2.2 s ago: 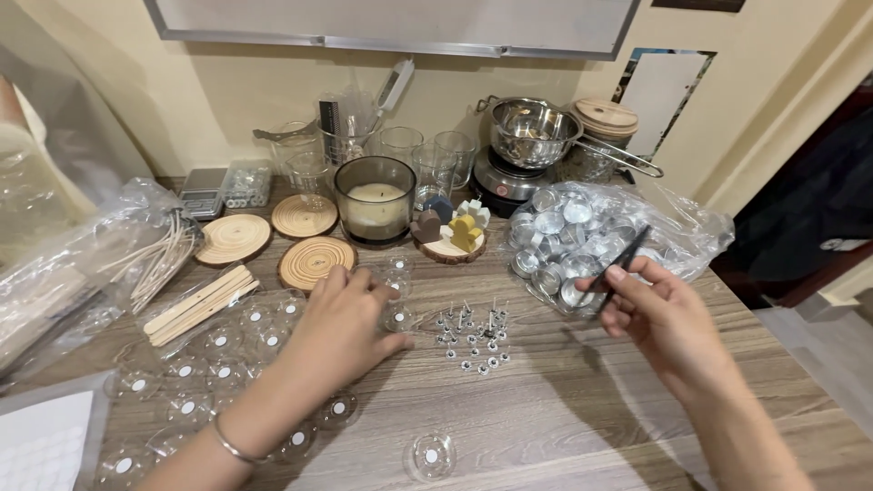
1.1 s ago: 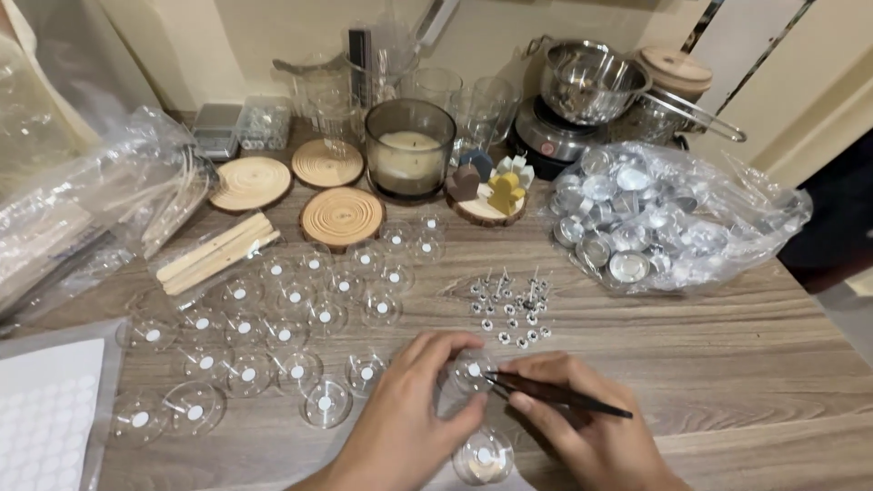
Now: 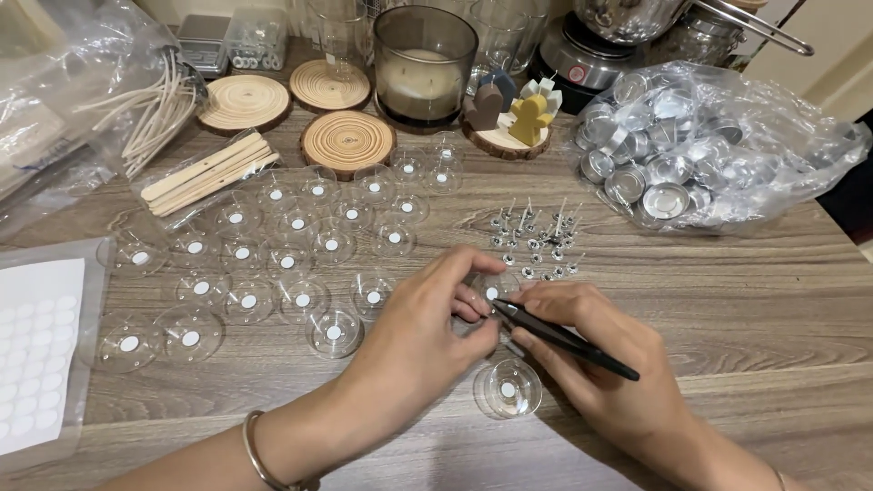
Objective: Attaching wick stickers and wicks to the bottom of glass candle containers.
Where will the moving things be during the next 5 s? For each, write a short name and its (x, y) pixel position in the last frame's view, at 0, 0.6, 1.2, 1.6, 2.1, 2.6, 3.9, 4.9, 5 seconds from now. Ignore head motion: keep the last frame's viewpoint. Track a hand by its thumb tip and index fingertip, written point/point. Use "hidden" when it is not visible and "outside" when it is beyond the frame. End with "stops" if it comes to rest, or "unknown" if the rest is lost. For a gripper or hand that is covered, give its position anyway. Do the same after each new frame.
black tweezers: (566, 340) (570, 338) (568, 334) (567, 336) (565, 337) (577, 329) (700, 263) (629, 308) (617, 314)
clear tealight cup: (490, 293) (493, 292) (495, 292) (494, 294) (495, 292) (494, 292) (498, 293) (517, 323) (517, 322)
short wick with metal tab: (572, 267) (572, 267) (572, 267) (572, 267) (572, 267) (572, 267) (572, 267) (528, 320) (524, 323)
white round sticker backing: hidden hidden hidden hidden hidden (494, 293) (596, 264) stops
left hand: (495, 325)/(498, 271) (498, 324)/(503, 274) (499, 324)/(505, 273) (499, 330)/(505, 270) (500, 325)/(502, 273) (499, 330)/(507, 271) (501, 327)/(510, 278) (520, 359)/(515, 301) (526, 357)/(521, 295)
right hand: (518, 339)/(537, 312) (516, 334)/(530, 312) (517, 332)/(530, 306) (514, 336)/(527, 307) (514, 334)/(526, 306) (524, 325)/(537, 308) (653, 272)/(656, 261) (588, 322)/(589, 314) (576, 326)/(577, 311)

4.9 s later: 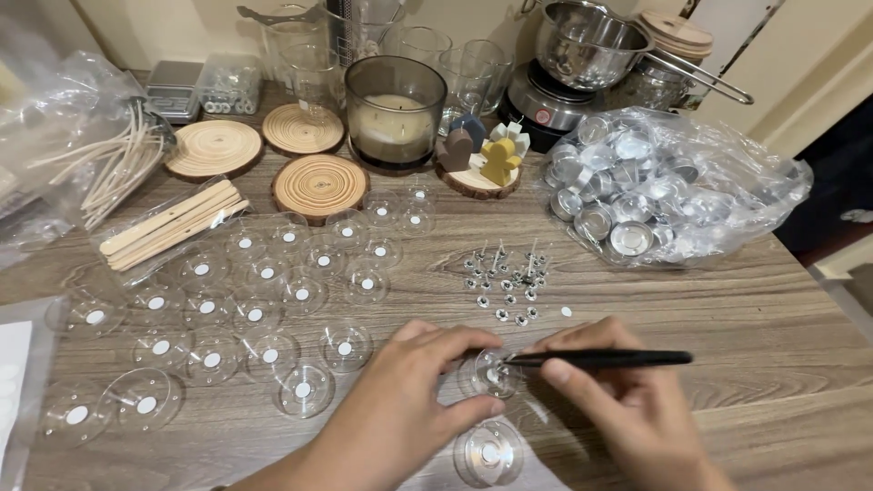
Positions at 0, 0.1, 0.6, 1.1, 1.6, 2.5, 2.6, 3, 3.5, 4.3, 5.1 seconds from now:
black tweezers: (597, 359) (587, 364) (585, 372) (581, 372) (578, 373) (569, 384) (567, 383) (565, 379) (571, 377) (684, 333) (637, 312)
clear tealight cup: (490, 375) (489, 376) (486, 377) (485, 377) (485, 376) (486, 375) (484, 374) (485, 372) (487, 376) (428, 257) (433, 276)
short wick with metal tab: (501, 371) (497, 374) (494, 376) (492, 377) (492, 376) (491, 377) (489, 377) (489, 374) (492, 378) hidden (433, 277)
left hand: (494, 414)/(488, 351) (498, 413)/(492, 347) (492, 414)/(485, 350) (495, 413)/(488, 349) (495, 414)/(486, 349) (487, 412)/(484, 350) (489, 411)/(487, 347) (487, 411)/(485, 348) (493, 415)/(487, 350) (436, 275)/(425, 219) (477, 476)/(492, 392)
right hand: (559, 373)/(560, 364) (549, 377)/(549, 360) (544, 385)/(539, 371) (541, 385)/(535, 370) (540, 390)/(536, 375) (522, 401)/(524, 374) (521, 399)/(522, 372) (520, 405)/(520, 381) (528, 391)/(533, 373) (632, 331)/(644, 310) (604, 316)/(611, 294)

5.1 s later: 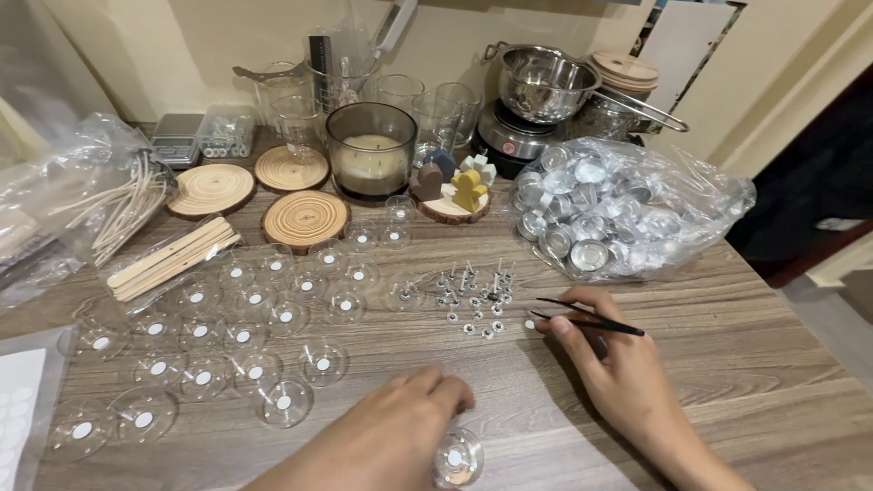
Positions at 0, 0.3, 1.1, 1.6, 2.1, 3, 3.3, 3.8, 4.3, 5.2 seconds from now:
black tweezers: (589, 318) (600, 315) (513, 417) (511, 414) (510, 415) (511, 412) (510, 413) (532, 408) (596, 331) (585, 332)
clear tealight cup: (456, 457) (450, 392) (446, 384) stops
short wick with metal tab: (496, 326) (496, 326) (496, 326) (496, 326) (496, 326) (496, 326) (496, 326) (496, 326) (496, 326) (505, 343)
white round sticker backing: hidden (452, 392) (448, 383) (449, 381) (449, 382) (448, 381) (449, 381) (460, 373) (535, 338) hidden
left hand: (446, 476)/(460, 398) (446, 438)/(446, 380) (449, 418)/(451, 360) (450, 418)/(454, 354) (451, 419)/(454, 356) (451, 416)/(455, 355) (451, 418)/(455, 356) (453, 417)/(459, 353) (456, 416)/(448, 359) (462, 416)/(451, 353)
right hand: (560, 322)/(567, 303) (566, 324)/(569, 299) (471, 421)/(480, 395) (470, 420)/(479, 392) (470, 422)/(479, 391) (474, 421)/(482, 393) (474, 424)/(481, 395) (484, 416)/(490, 390) (566, 347)/(569, 334) (556, 341)/(550, 335)

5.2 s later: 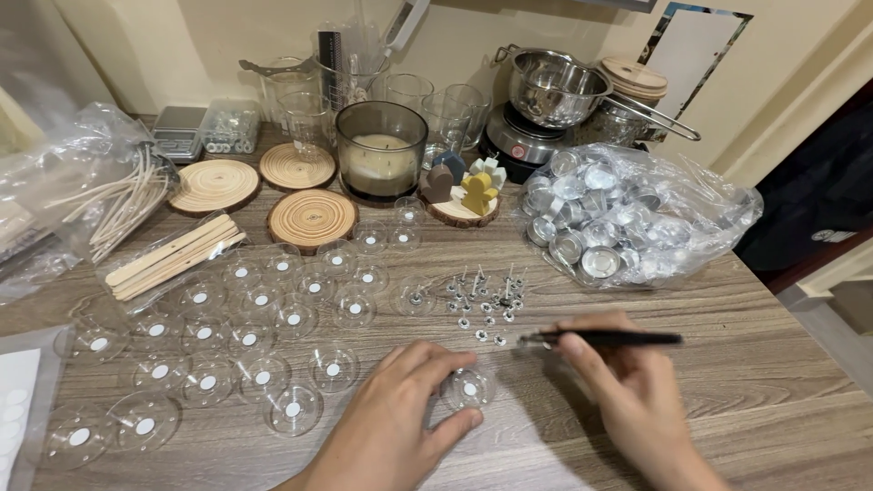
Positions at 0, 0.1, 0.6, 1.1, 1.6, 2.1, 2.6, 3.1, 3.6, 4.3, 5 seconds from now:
black tweezers: (600, 338) (595, 363) (551, 391) (548, 392) (542, 395) (547, 396) (544, 396) (541, 399) (574, 374) (645, 350) (660, 347)
clear tealight cup: (468, 389) (472, 392) (469, 397) (472, 396) (471, 392) (474, 394) (471, 394) (473, 396) (469, 383) (437, 254) (435, 265)
short wick with metal tab: (520, 348) (506, 374) (476, 398) (476, 397) (475, 393) (477, 394) (475, 397) (478, 399) (473, 384) (435, 258) (435, 266)
left hand: (477, 422)/(465, 356) (477, 429)/(473, 364) (477, 433)/(472, 367) (478, 431)/(472, 366) (478, 427)/(476, 364) (477, 431)/(471, 368) (476, 429)/(471, 365) (480, 433)/(475, 368) (475, 418)/(474, 358) (421, 275)/(449, 240) (418, 246)/(416, 234)
right hand: (571, 347)/(564, 340) (563, 368)/(560, 360) (522, 401)/(514, 386) (519, 404)/(510, 387) (508, 412)/(509, 391) (514, 411)/(513, 391) (508, 416)/(505, 388) (507, 415)/(505, 390) (525, 400)/(518, 377) (606, 348)/(603, 330) (613, 343)/(613, 324)

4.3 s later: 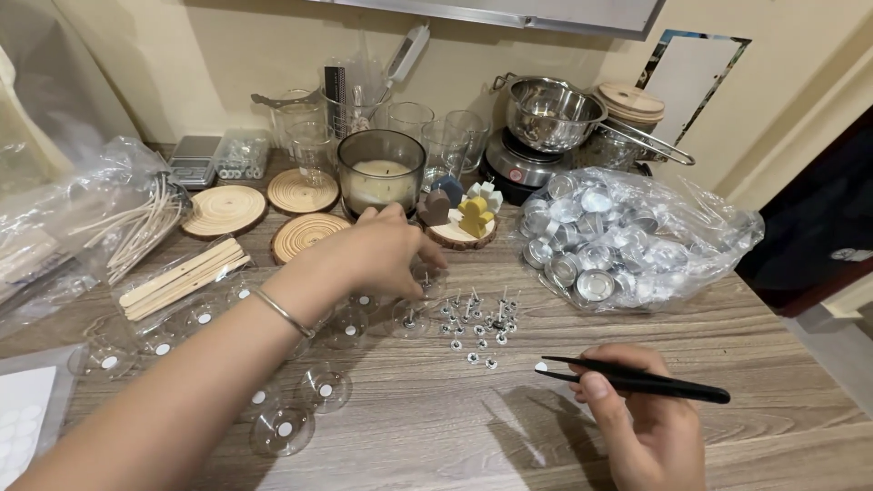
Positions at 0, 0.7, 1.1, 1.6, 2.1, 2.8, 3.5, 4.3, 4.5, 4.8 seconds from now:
black tweezers: (634, 379) (647, 377) (608, 355) (542, 433) (538, 431) (538, 429) (606, 377) (572, 363) (557, 365) (554, 363)
clear tealight cup: (400, 258) (404, 255) (466, 415) (473, 426) (470, 428) (472, 426) (476, 427) stops
white round sticker backing: hidden hidden (466, 415) (475, 427) (473, 429) (475, 426) (541, 374) hidden hidden hidden
left hand: (413, 301)/(442, 265) (408, 273)/(406, 261) (462, 451)/(463, 417) (473, 465)/(472, 399) (474, 466)/(473, 392) (475, 462)/(474, 390) (479, 459)/(472, 396) stops
right hand: (594, 377)/(593, 358) (600, 372)/(602, 352) (587, 365)/(575, 354) (506, 452)/(504, 425) (506, 447)/(503, 425) (507, 447)/(501, 423) (572, 376)/(570, 369) (544, 375)/(539, 363) (527, 376)/(528, 361) (525, 369)/(524, 359)

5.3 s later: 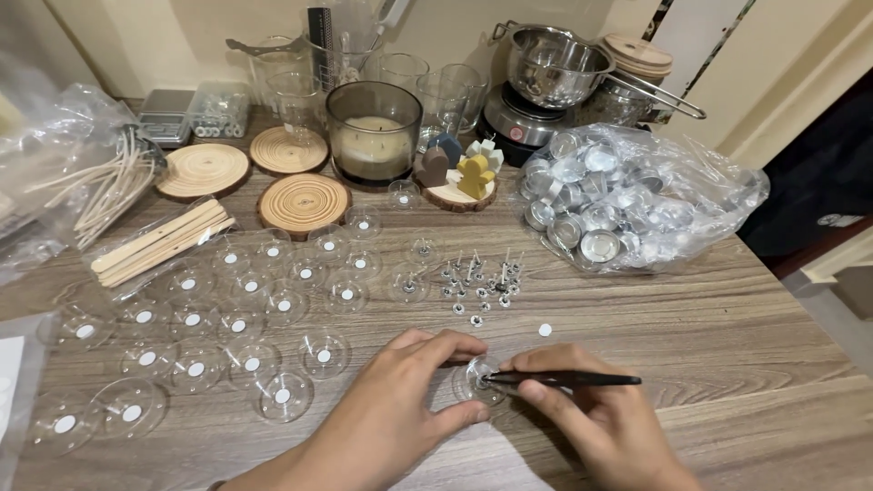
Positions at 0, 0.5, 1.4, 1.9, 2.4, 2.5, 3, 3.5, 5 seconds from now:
black tweezers: (562, 378) (559, 386) (552, 392) (551, 389) (555, 391) (555, 389) (584, 364) (611, 355) (621, 334)
clear tealight cup: (480, 382) (481, 385) (479, 387) (481, 386) (482, 383) (483, 381) (466, 372) (390, 306) (413, 233)
clear tealight cup: (404, 196) (404, 196) (404, 196) (404, 196) (404, 196) (404, 196) (404, 196) (404, 196) (469, 347)
short wick with metal tab: (484, 382) (485, 385) (485, 390) (485, 389) (486, 386) (487, 384) (469, 374) (389, 308) (413, 235)
left hand: (487, 418)/(479, 352) (483, 421)/(479, 353) (487, 421)/(482, 351) (488, 420)/(483, 352) (487, 414)/(482, 353) (487, 416)/(482, 352) (471, 412)/(473, 350) (384, 328)/(378, 277) (449, 364)/(456, 340)
right hand: (533, 392)/(524, 372) (526, 397)/(518, 381) (517, 407)/(514, 382) (516, 402)/(514, 379) (515, 406)/(514, 381) (516, 407)/(511, 380) (548, 382)/(538, 359) (568, 359)/(570, 336) (583, 343)/(580, 321)

